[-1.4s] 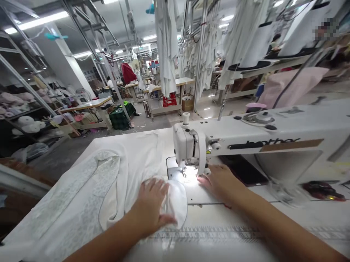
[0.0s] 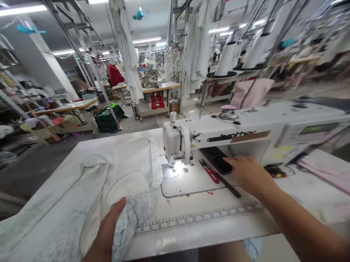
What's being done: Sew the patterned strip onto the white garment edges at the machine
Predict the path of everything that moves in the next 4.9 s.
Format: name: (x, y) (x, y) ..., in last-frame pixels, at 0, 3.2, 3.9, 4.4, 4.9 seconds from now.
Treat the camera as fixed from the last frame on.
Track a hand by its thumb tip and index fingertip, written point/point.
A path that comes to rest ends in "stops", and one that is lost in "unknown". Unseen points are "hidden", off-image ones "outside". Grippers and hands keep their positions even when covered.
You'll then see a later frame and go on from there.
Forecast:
white garment with pale leopard-print panels: (107, 193) (73, 200) (56, 244) (37, 245) (99, 223)
left hand: (125, 198)/(128, 199) outside (54, 247)/outside outside outside
right hand: (235, 166)/(222, 160) (125, 211)/(118, 199) (74, 231)/(62, 239) (104, 211)/(73, 235) (163, 205)/(153, 213)

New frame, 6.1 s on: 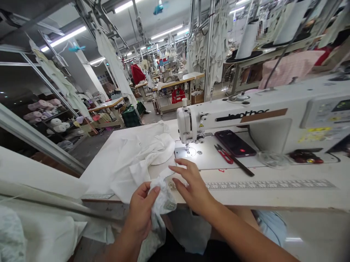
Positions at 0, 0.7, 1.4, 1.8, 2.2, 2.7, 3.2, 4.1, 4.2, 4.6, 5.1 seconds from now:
white garment with pale leopard-print panels: (143, 173) (147, 173) (144, 168) (144, 169) (141, 172) (142, 169) (142, 166) (141, 163) (142, 163) (139, 160) (142, 160)
left hand: (160, 187)/(159, 188) (167, 196)/(169, 178) (166, 181)/(178, 182) (157, 186)/(161, 179) (160, 200)/(164, 197) (157, 212)/(169, 211) (165, 204)/(163, 203) (175, 180)/(178, 189) (176, 180)/(178, 190) (175, 184)/(178, 186) (183, 194)/(187, 193)
right hand: (178, 180)/(170, 173) (182, 192)/(177, 197) (175, 216)/(174, 224) (174, 197)/(167, 203) (163, 192)/(161, 199) (161, 200)/(161, 204) (167, 206)/(174, 213) (185, 176)/(181, 173) (185, 176)/(182, 173) (186, 192)/(182, 183) (192, 196)/(188, 194)

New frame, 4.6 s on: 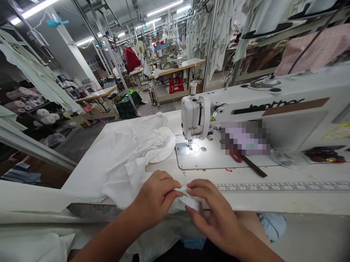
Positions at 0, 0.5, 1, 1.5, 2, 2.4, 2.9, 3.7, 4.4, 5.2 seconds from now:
white garment with pale leopard-print panels: (134, 162) (137, 163) (139, 164) (140, 165) (138, 164) (138, 164) (138, 165) (139, 164) (138, 164) (141, 167)
long thin dark-handled tool: (254, 167) (254, 167) (254, 167) (254, 167) (253, 171) (264, 175) (194, 209) (193, 208) (224, 171) (262, 174)
left hand: (179, 191)/(182, 193) (190, 205)/(195, 202) (186, 203)/(191, 215) (187, 201)/(191, 206) (185, 202)/(187, 204) (185, 205)/(187, 207) (185, 205)/(189, 209) (193, 211)/(185, 215) (188, 206)/(191, 205) (185, 198)/(192, 200)
right hand: (192, 200)/(188, 191) (200, 205)/(195, 204) (194, 209)/(195, 211) (195, 208)/(193, 204) (257, 174)/(253, 173) (264, 180)/(257, 172) (216, 223)/(191, 206) (214, 224)/(192, 208) (243, 184)/(225, 174) (193, 195)/(175, 183)

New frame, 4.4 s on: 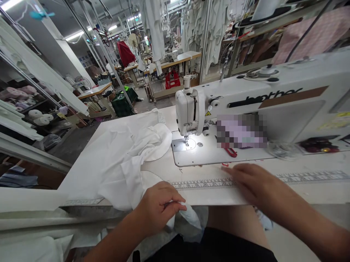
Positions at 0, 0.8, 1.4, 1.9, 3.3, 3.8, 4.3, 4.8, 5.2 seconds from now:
white garment with pale leopard-print panels: (132, 164) (134, 167) (131, 161) (138, 157) (146, 138) (152, 141) stops
long thin dark-handled tool: (221, 167) (258, 168) stops
left hand: (185, 205)/(187, 204) (180, 198)/(188, 199) (150, 163)/(146, 147) (170, 174)/(175, 174) (183, 140)/(183, 145) (184, 155)/(189, 151) stops
right hand: (239, 179)/(222, 169) (189, 193)/(170, 182) (176, 148)/(159, 145) (265, 141)/(249, 138) (201, 174)/(199, 158) (269, 136)/(252, 134) (268, 137)/(253, 138) (268, 136)/(251, 133) (266, 135)/(251, 135)

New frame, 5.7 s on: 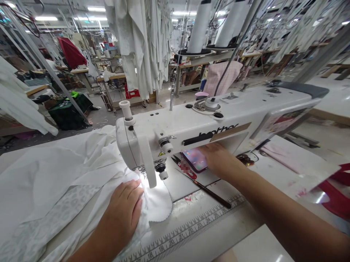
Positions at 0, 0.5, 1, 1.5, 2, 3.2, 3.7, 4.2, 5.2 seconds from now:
white garment with pale leopard-print panels: (85, 191) (78, 203) (69, 206) (76, 200) (77, 195) (78, 196) (77, 196) (80, 195) (85, 184)
left hand: (139, 200)/(146, 192) (145, 214)/(149, 204) (141, 204)/(147, 204) (147, 202)/(147, 189) (144, 193)/(146, 183) (142, 187)/(146, 189) (141, 193)/(148, 194) (141, 198)/(149, 191) (139, 189)/(143, 188)
right hand: (209, 155)/(195, 151) (189, 192)/(175, 184) (160, 201)/(152, 208) (165, 193)/(159, 197) (162, 190)/(146, 183) (153, 184)/(152, 187) (161, 188)/(153, 191) (164, 192)/(152, 189) unknown

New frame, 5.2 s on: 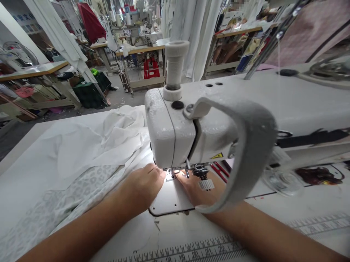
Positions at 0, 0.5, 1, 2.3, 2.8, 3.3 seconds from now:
white garment with pale leopard-print panels: (101, 167) (100, 168) (97, 169) (86, 188) (91, 181) (100, 176)

